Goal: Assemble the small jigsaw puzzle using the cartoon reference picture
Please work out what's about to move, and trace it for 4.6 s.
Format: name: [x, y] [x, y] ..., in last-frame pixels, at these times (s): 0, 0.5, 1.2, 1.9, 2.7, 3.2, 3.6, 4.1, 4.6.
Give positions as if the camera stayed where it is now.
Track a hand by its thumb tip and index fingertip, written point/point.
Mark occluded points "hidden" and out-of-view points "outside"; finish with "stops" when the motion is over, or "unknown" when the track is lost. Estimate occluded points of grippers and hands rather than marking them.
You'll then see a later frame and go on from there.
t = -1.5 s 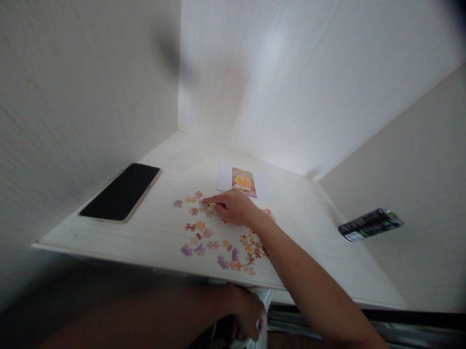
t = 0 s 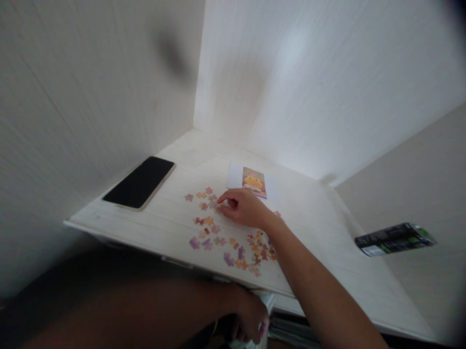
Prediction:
right hand: [224, 208]/[219, 206] [212, 212]/[203, 209] [197, 216]/[189, 199] [203, 216]/[201, 194] [245, 187]/[248, 190] [255, 193]/[267, 196] [257, 202]/[264, 198] [262, 205]/[263, 200] [263, 214]/[263, 201]

